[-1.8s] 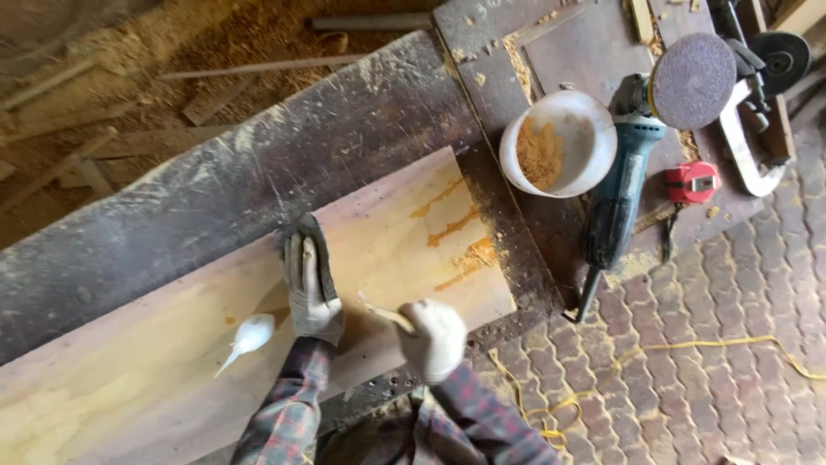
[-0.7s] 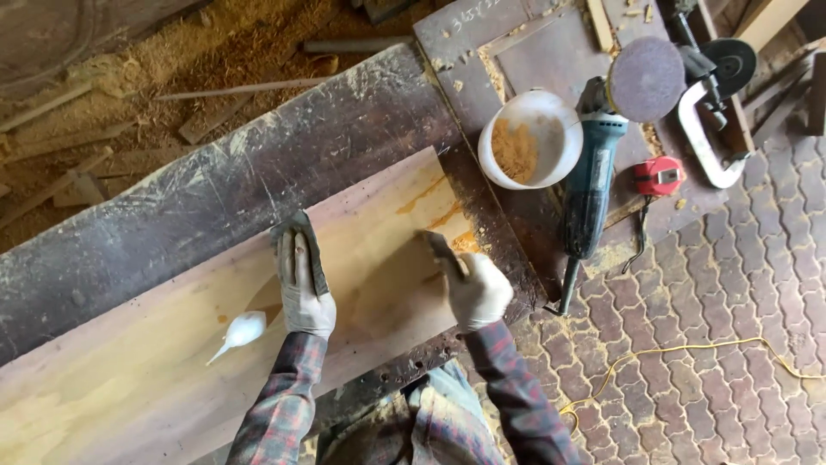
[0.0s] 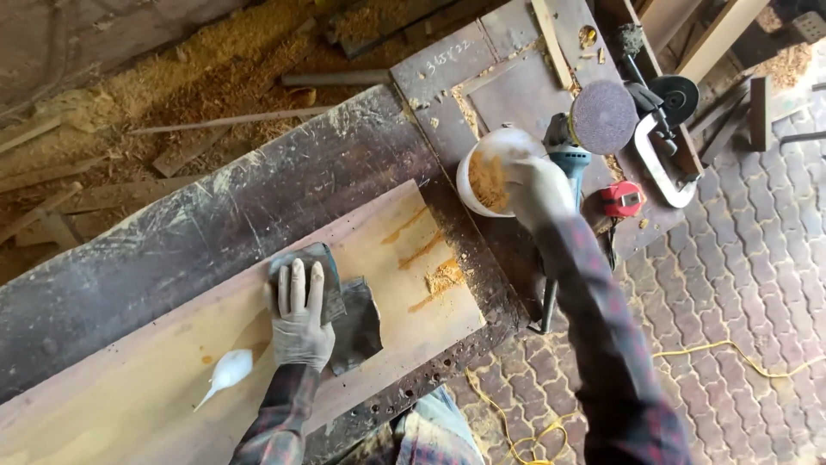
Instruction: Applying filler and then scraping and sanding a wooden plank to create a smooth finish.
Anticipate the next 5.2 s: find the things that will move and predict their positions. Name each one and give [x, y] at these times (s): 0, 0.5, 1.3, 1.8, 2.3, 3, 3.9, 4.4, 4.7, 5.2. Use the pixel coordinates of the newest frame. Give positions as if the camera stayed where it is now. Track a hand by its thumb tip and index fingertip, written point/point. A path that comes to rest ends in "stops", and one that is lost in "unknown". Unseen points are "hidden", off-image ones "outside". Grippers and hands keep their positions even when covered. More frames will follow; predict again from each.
right hand: [505, 176]/[503, 177] [495, 173]/[493, 175] [438, 250]/[436, 243] [422, 254]/[418, 250] [424, 253]/[411, 257] [511, 166]/[508, 164] [483, 187]/[482, 182] [427, 203]/[426, 207] [427, 201]/[424, 205] [418, 217]/[413, 218]

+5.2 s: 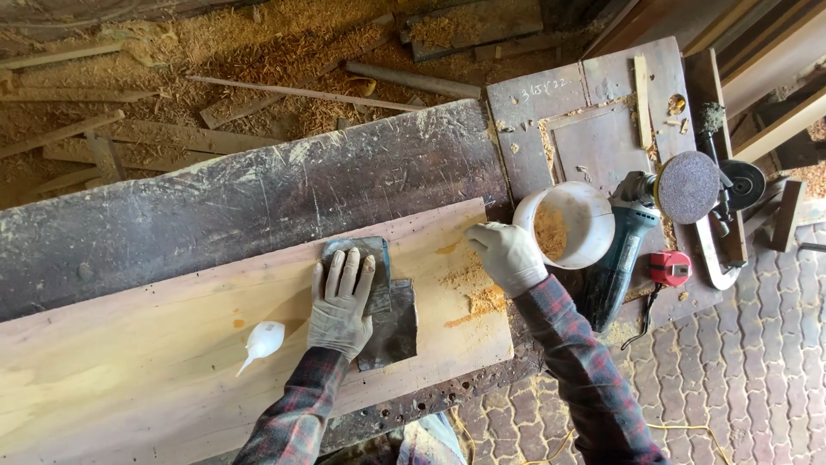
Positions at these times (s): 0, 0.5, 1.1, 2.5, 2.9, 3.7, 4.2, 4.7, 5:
blue-edged gray sandpaper pad: [356, 273] [356, 270] [356, 273] [348, 270] [349, 280] [408, 335] [367, 290] stops
dark gray sandpaper sheet: [390, 325] [390, 325] [390, 325] [391, 307] [428, 303] [441, 352] [523, 277] [490, 270] [488, 248]
left hand: [362, 310]/[369, 258] [360, 310]/[369, 259] [359, 308]/[369, 259] [362, 293]/[356, 264] [358, 305]/[355, 266] [417, 357]/[413, 323] [364, 340]/[374, 279] [367, 336]/[387, 282] [376, 335]/[389, 279]
right hand: [477, 238]/[471, 237] [558, 212]/[555, 205] [546, 221]/[549, 222] [367, 387]/[374, 324] [449, 351]/[437, 331] [444, 360]/[421, 329] [527, 324]/[521, 291] [480, 294]/[487, 265] [491, 279]/[488, 249]

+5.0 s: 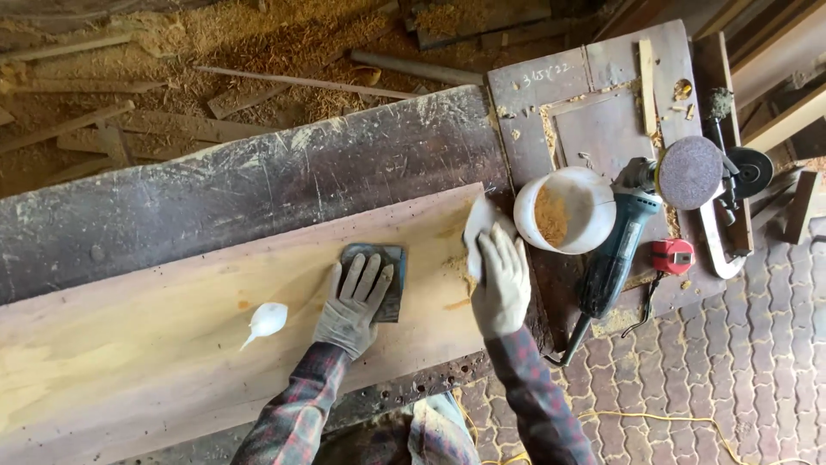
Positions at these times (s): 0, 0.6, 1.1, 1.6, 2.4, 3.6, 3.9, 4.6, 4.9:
dark gray sandpaper sheet: [487, 235] [457, 221] [478, 220] [450, 230] [444, 249] [477, 305] [491, 257] [491, 296] [460, 298]
left hand: [376, 320]/[389, 266] [374, 320]/[388, 266] [375, 317]/[387, 264] [370, 314]/[386, 265] [371, 324]/[386, 269] [365, 313]/[385, 264] stops
right hand: [489, 266]/[485, 236] [457, 242]/[445, 217] [488, 251]/[480, 227] [449, 259]/[440, 226] [453, 278]/[432, 245] [474, 331]/[460, 300] [488, 281]/[478, 251] [485, 315]/[466, 294] [460, 326]/[443, 296]

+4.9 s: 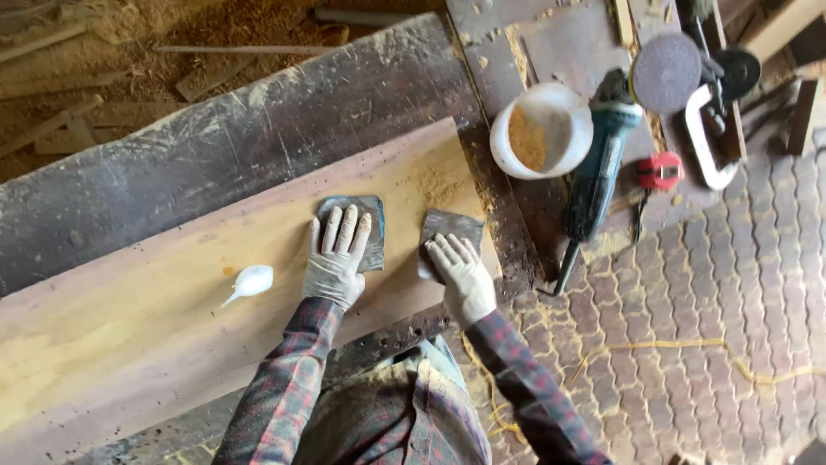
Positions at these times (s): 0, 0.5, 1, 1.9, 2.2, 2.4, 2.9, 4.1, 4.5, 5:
blue-edged gray sandpaper pad: [351, 231] [351, 227] [359, 222] [462, 230] [466, 226] [476, 226] [453, 232] [472, 249] [477, 233] [475, 234]
dark gray sandpaper sheet: [450, 242] [488, 247] [493, 244] [506, 218] [505, 213] [513, 211] stops
left hand: [354, 267]/[366, 217] [358, 268]/[365, 217] [363, 258]/[373, 207] [463, 263]/[475, 224] [479, 258]/[486, 224] [485, 253]/[496, 218] [463, 251]/[467, 222] [472, 272]/[484, 253] [478, 257]/[481, 243] [474, 251]/[476, 240]
right hand: [452, 267]/[431, 240] [466, 270]/[471, 237] [481, 262]/[477, 236] [510, 217]/[506, 203] [503, 216]/[500, 200] [510, 214]/[503, 199] [508, 214]/[503, 202] [515, 216]/[510, 186] stops

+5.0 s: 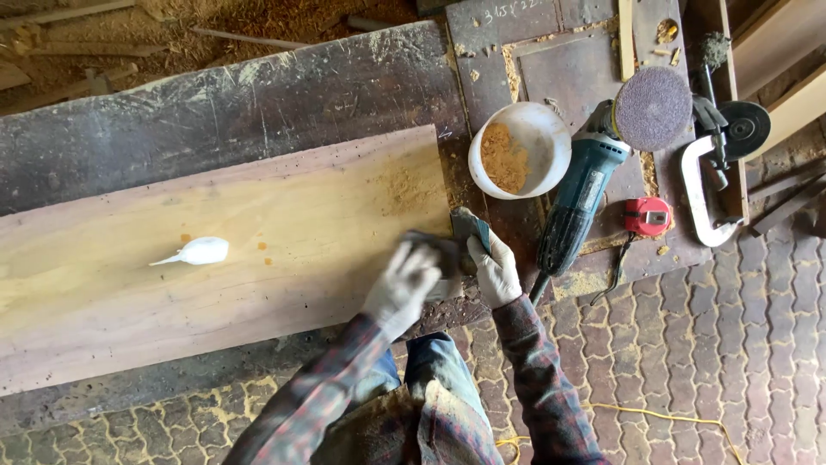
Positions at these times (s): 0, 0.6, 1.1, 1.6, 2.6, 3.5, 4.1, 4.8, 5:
blue-edged gray sandpaper pad: [431, 256] [404, 237] [437, 254] [390, 240] [431, 247] [430, 252] [428, 258] [425, 259] [394, 278]
left hand: [427, 273]/[431, 262] [411, 258]/[413, 237] [441, 282]/[445, 265] [406, 258]/[406, 249] [444, 274]/[449, 257] [442, 277]/[449, 259] [437, 280]/[441, 267] [422, 286]/[434, 275] [394, 309]/[408, 283]

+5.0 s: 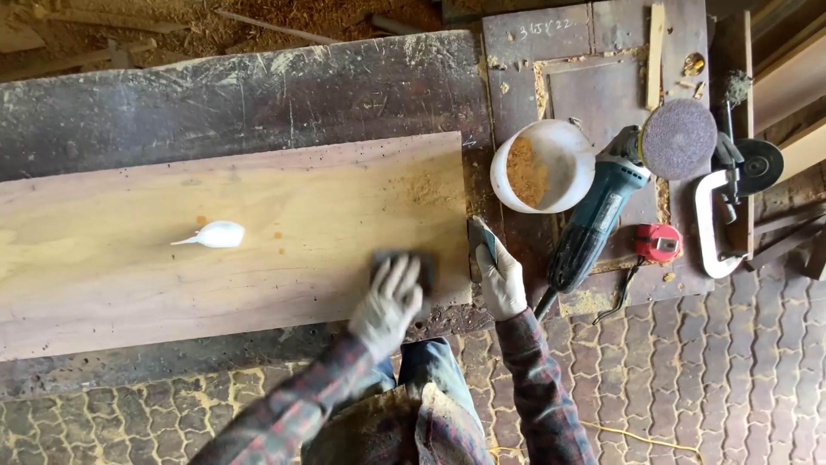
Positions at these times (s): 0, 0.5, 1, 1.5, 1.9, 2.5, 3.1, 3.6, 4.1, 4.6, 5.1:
blue-edged gray sandpaper pad: [403, 280] [395, 284] [432, 259] [446, 259] [423, 237] [404, 183] [438, 206] [442, 219] [445, 215] [443, 193] [435, 198]
dark gray sandpaper sheet: [481, 243] [483, 239] [482, 243] [485, 242] [483, 243] [485, 201] stops
left hand: [400, 311]/[416, 287] [404, 307]/[415, 274] [434, 288]/[456, 246] [446, 298]/[469, 259] [430, 263]/[443, 216] [419, 213]/[420, 167] [443, 231]/[460, 197] [451, 244]/[469, 215] [445, 249]/[461, 225] [447, 220]/[466, 191] [442, 225]/[456, 198]
right hand: [479, 248]/[479, 226] [481, 247]/[479, 228] [480, 247]/[478, 224] [483, 247]/[478, 226] [480, 247]/[478, 224] [487, 211]/[491, 182] [496, 197]/[487, 178] [481, 199]/[480, 176] [483, 203]/[480, 181] [484, 203]/[483, 184] [496, 197]/[488, 183]

